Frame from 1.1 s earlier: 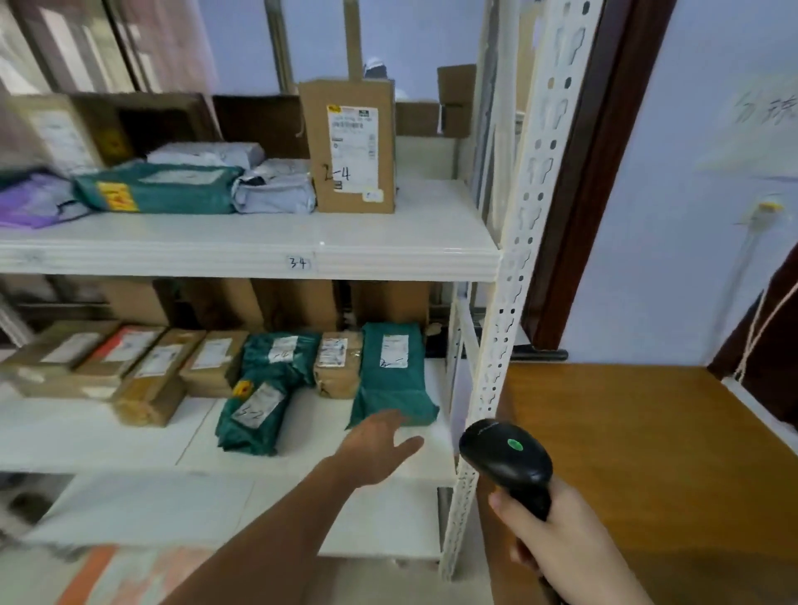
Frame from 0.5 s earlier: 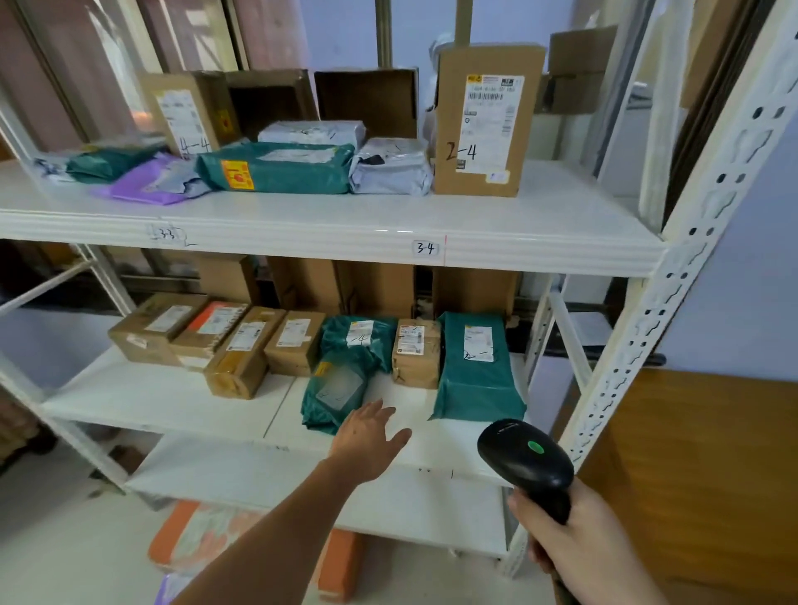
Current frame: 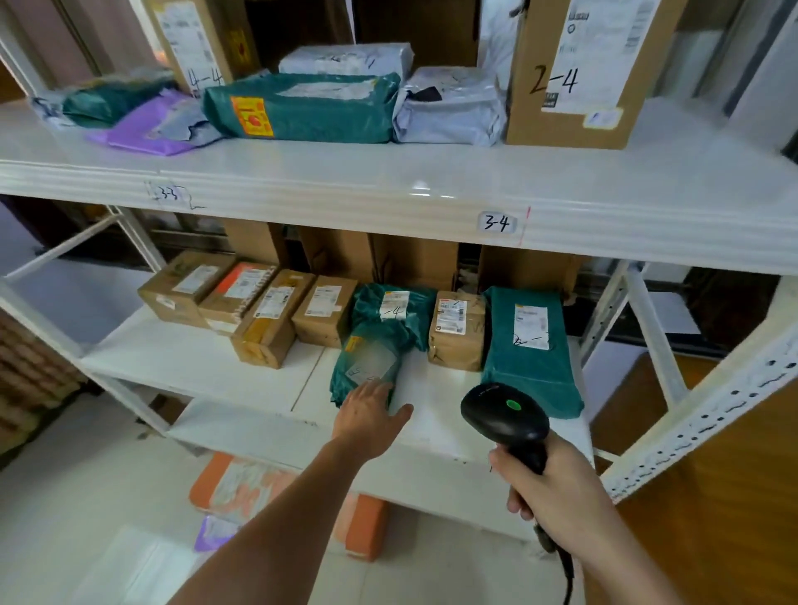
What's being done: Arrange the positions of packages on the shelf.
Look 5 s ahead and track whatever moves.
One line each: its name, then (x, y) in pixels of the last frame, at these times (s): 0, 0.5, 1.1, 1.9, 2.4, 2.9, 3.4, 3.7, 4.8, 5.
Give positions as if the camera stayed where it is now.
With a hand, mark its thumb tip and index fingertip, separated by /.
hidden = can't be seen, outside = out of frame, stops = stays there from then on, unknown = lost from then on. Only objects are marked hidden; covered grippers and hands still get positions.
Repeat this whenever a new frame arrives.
black handheld barcode scanner: (514, 430) (462, 398) (430, 405) (442, 404) (470, 425) (672, 539) outside outside outside outside
left hand: (410, 401)/(389, 378) (385, 389)/(372, 361) (358, 377)/(342, 380) (353, 367)/(337, 371) (367, 375)/(359, 342) (470, 408)/(447, 357) (629, 464)/(601, 399) (695, 524)/(652, 453) outside/(776, 477) outside/(762, 463)
right hand: (495, 456)/(503, 461) (443, 417)/(452, 418) (412, 423)/(419, 402) (422, 421)/(430, 408) (442, 446)/(453, 440) (631, 571)/(640, 564) outside outside outside outside

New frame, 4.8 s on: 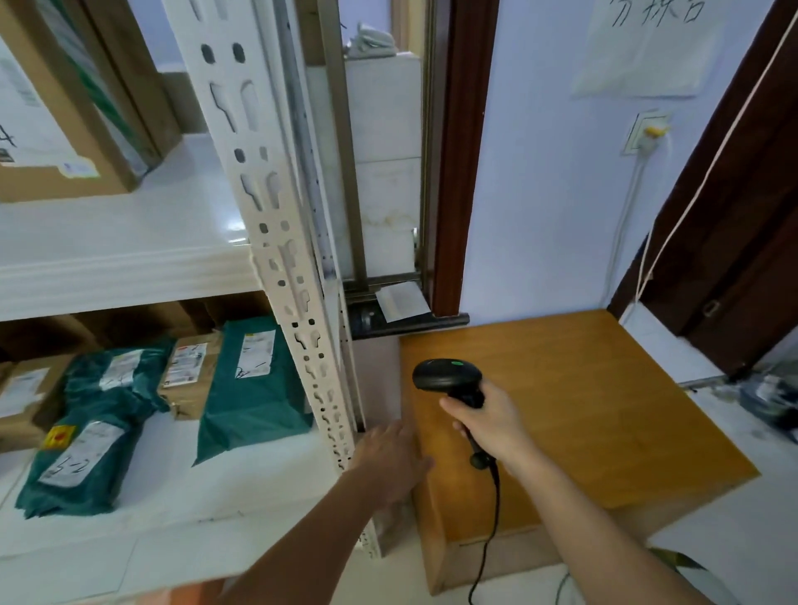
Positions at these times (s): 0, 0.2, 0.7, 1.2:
black handheld barcode scanner: (459, 390) (460, 386) (453, 402) (448, 414)
left hand: (434, 453)/(418, 431) (439, 443)/(421, 420) (436, 432)/(422, 415) (438, 441)/(418, 424)
right hand: (443, 399)/(448, 390) (446, 389)/(451, 384) (441, 402)/(447, 404) (436, 413)/(443, 421)

